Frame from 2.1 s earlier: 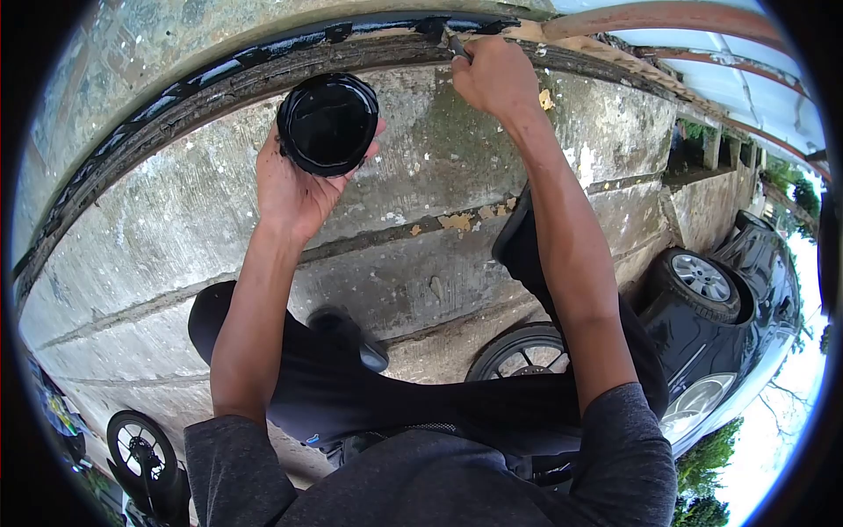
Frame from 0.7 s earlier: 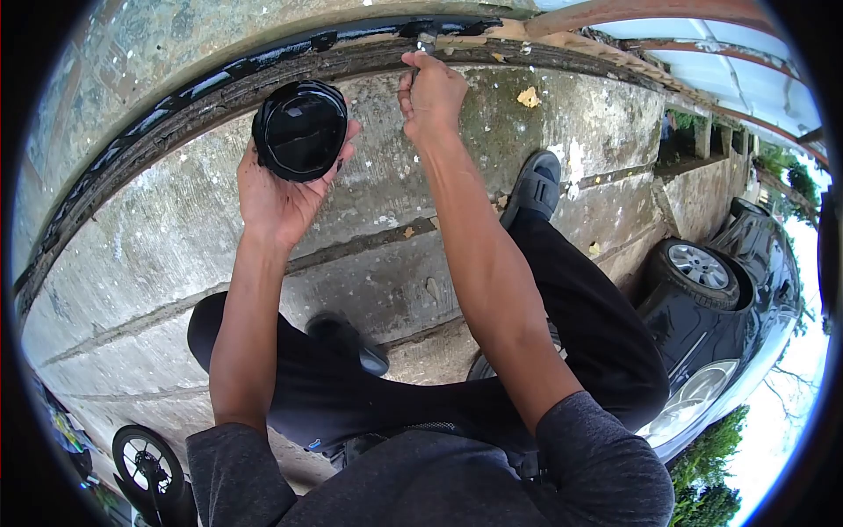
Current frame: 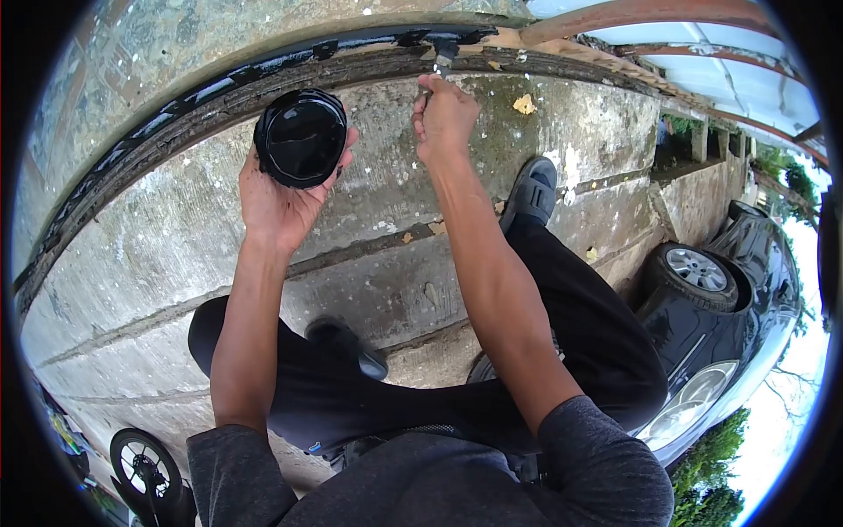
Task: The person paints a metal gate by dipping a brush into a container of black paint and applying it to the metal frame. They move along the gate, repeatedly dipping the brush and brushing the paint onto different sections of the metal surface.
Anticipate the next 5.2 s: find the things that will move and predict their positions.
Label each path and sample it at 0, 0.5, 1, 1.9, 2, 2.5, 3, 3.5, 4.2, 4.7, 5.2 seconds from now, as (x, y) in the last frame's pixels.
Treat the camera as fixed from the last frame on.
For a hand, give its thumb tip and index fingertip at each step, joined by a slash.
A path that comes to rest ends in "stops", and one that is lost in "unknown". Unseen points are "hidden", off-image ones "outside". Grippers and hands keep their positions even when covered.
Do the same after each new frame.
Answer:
round container of black paint: (300, 138) (305, 139) (301, 137) (305, 131) (308, 133) (315, 139) (317, 127) (383, 107) (490, 77) (512, 72) (451, 106)
paintbrush with dark handle: (439, 72) (425, 62) (445, 67) (433, 79) (457, 86) (566, 89) (631, 27) (500, 78) (586, 111) (594, 86) (555, 48)
left hand: (270, 126)/(317, 102) (269, 128)/(322, 105) (265, 124)/(319, 100) (276, 119)/(325, 97) (278, 119)/(328, 97) (268, 121)/(320, 104) (265, 109)/(321, 93) (324, 78)/(383, 72) (463, 49)/(507, 55) (494, 54)/(525, 56) (428, 83)/(468, 82)
right hand: (433, 78)/(421, 81) (417, 66)/(407, 71) (437, 81)/(434, 92) (434, 98)/(439, 100) (458, 103)/(460, 103) (604, 102)/(579, 88) (682, 44)/(632, 14) (513, 97)/(502, 68) (599, 136)/(592, 116) (614, 100)/(602, 88) (554, 52)/(549, 44)

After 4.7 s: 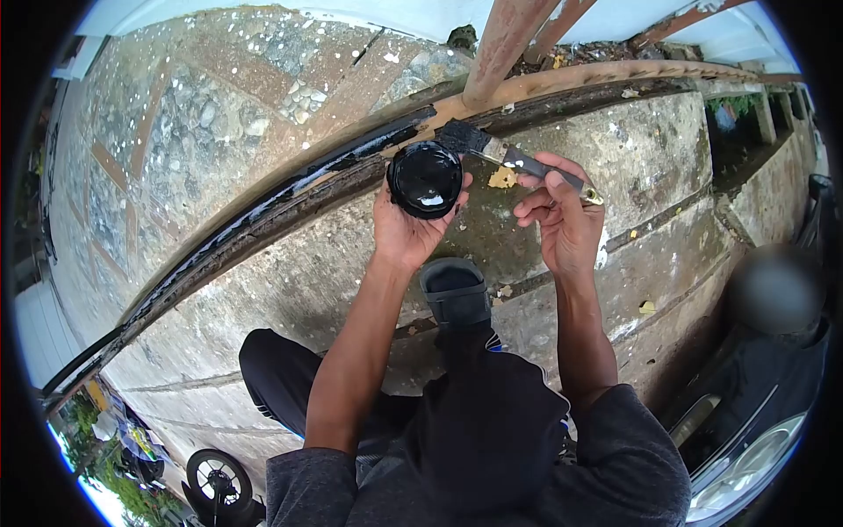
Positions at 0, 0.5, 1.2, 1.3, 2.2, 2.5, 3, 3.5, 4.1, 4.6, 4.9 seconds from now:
round container of black paint: (425, 179) (373, 238) (350, 282) (347, 288) (361, 272) (356, 277) (374, 240) (387, 203) (420, 163) (372, 220) (368, 234)
paintbrush with dark handle: (522, 161) (478, 117) (426, 103) (399, 103) (402, 89) (382, 75) (384, 236) (443, 210) (506, 146) (489, 121) (483, 125)
left hand: (397, 167)/(438, 150) (346, 223)/(387, 205) (317, 267)/(359, 248) (314, 273)/(355, 253) (327, 256)/(371, 237) (321, 262)/(364, 242) (329, 231)/(369, 212) (343, 195)/(386, 173) (379, 155)/(423, 137) (346, 210)/(380, 188) (342, 223)/(377, 201)
right hand: (555, 172)/(540, 156) (475, 125)/(472, 114) (392, 87)/(412, 83) (385, 94)/(406, 101) (381, 69)/(401, 77) (367, 59)/(395, 72) (386, 237)/(392, 228) (465, 237)/(453, 216) (548, 166)/(538, 144) (497, 127)/(497, 118) (484, 132)/(484, 122)

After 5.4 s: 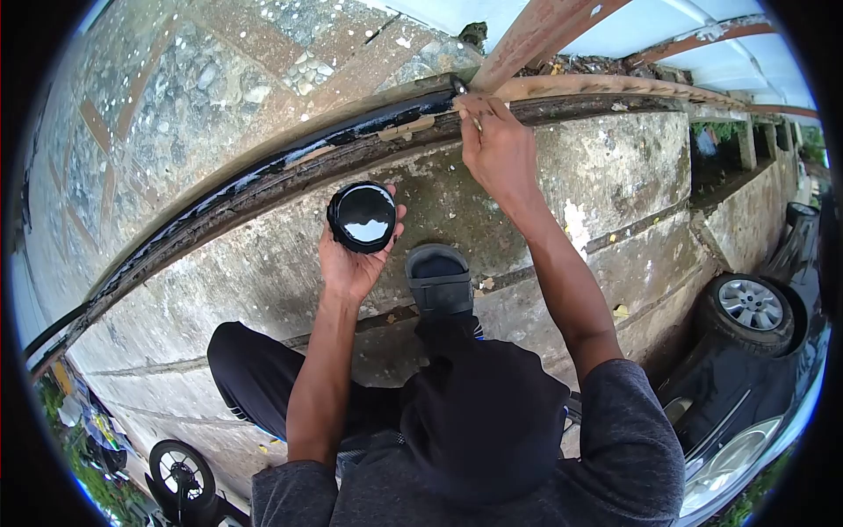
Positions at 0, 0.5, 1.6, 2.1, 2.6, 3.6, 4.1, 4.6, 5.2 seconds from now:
round container of black paint: (362, 217) (356, 229) (345, 239) (354, 235) (358, 225) (351, 228) (326, 251) (286, 289) (262, 308)
paintbrush with dark handle: (468, 104) (436, 69) (476, 127) (465, 140) (480, 136) (494, 140) (488, 143) (465, 152) (433, 157)
left hand: (330, 202)/(376, 184) (321, 214)/(368, 195) (315, 225)/(356, 204) (328, 219)/(369, 201) (336, 210)/(375, 191) (325, 212)/(367, 190) (302, 236)/(339, 213) (271, 277)/(295, 250) (250, 299)/(269, 268)
right hand: (467, 118)/(468, 106) (433, 73)/(442, 72) (475, 142)/(471, 128) (462, 163)/(456, 146) (481, 145)/(478, 129) (497, 148)/(495, 134) (489, 155)/(488, 139) (467, 163)/(464, 149) (439, 171)/(431, 157)

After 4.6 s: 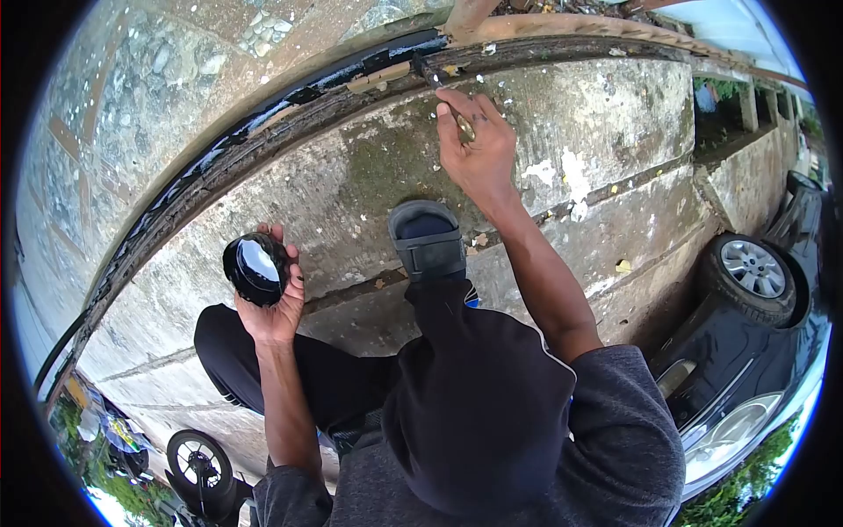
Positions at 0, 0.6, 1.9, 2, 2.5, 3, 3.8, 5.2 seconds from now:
round container of black paint: (257, 269) (236, 292) (242, 298) (241, 299) (242, 305) (245, 300) (251, 292) (251, 290)
paintbrush with dark handle: (443, 95) (405, 104) (360, 109) (351, 114) (345, 20) (338, 15) (388, 112) (352, 104)
left hand: (239, 259)/(263, 225) (221, 285)/(237, 249) (216, 292)/(239, 259) (215, 292)/(238, 258) (216, 299)/(237, 264) (219, 294)/(241, 259) (230, 284)/(251, 252) (234, 280)/(253, 249)
right hand: (446, 107)/(441, 91) (413, 119)/(402, 103) (370, 123)/(356, 112) (357, 126)/(350, 113) (324, 8)/(351, 3) (323, 6)/(337, 7) (389, 125)/(381, 111) (367, 122)/(361, 108)

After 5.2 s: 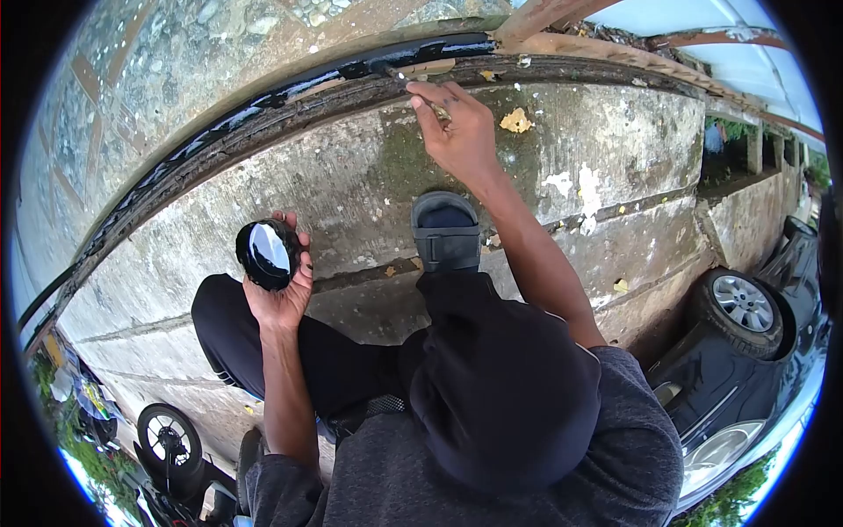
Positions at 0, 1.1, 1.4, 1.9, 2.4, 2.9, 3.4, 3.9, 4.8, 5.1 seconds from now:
round container of black paint: (267, 254) (267, 252) (269, 251) (262, 246) (250, 223) (228, 216) (237, 211) (219, 227) (174, 183) (174, 157)
paintbrush with dark handle: (410, 84) (418, 79) (416, 76) (434, 67) (390, 86) (360, 18) (365, 6) outside outside outside
left hand: (252, 242)/(277, 213) (251, 240)/(277, 210) (253, 240)/(278, 209) (243, 235)/(272, 205) (229, 212)/(260, 182) (203, 204)/(236, 176) (217, 200)/(246, 170) (190, 216)/(230, 187) (147, 164)/(187, 138) (146, 143)/(193, 114)
right hand: (421, 103)/(417, 89) (421, 96)/(418, 84) (423, 83)/(419, 68) (441, 81)/(433, 59) (406, 115)/(389, 90) (364, 16)/(362, 16) (366, 8)/(366, 2) outside outside outside

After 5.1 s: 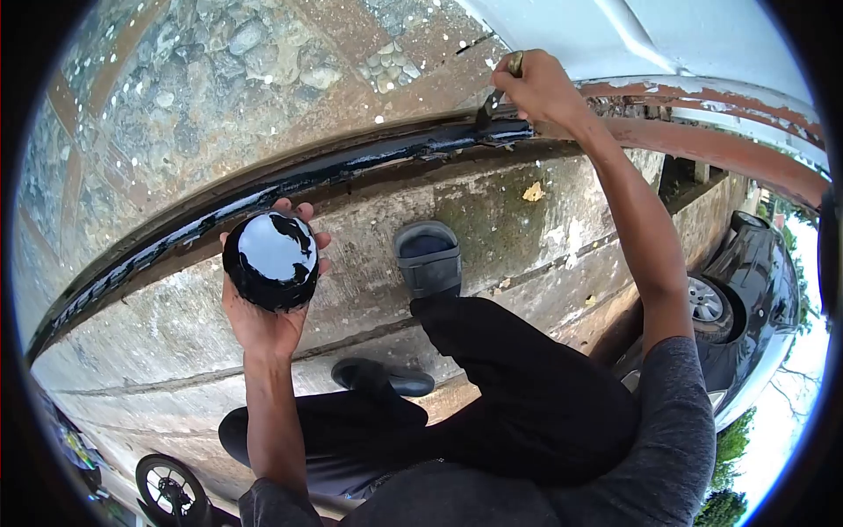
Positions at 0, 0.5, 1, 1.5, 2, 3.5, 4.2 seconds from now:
round container of black paint: (271, 260) (341, 166) (397, 113) (421, 96) (340, 122) (339, 170) (338, 176)
paintbrush with dark handle: (497, 95) (546, 67) (503, 95) (538, 112) (547, 86) (512, 96) (517, 93)
left hand: (218, 239)/(283, 203) (288, 147)/(341, 130) (336, 87)/(389, 80) (359, 74)/(413, 61) (292, 101)/(343, 83) (288, 136)/(352, 118) (275, 145)/(349, 122)
right hand: (498, 77)/(503, 85) (583, 59)/(563, 53) (522, 107)/(516, 87) (581, 133)/(571, 116) (564, 93)/(556, 80) (507, 94)/(524, 107) (509, 84)/(522, 97)

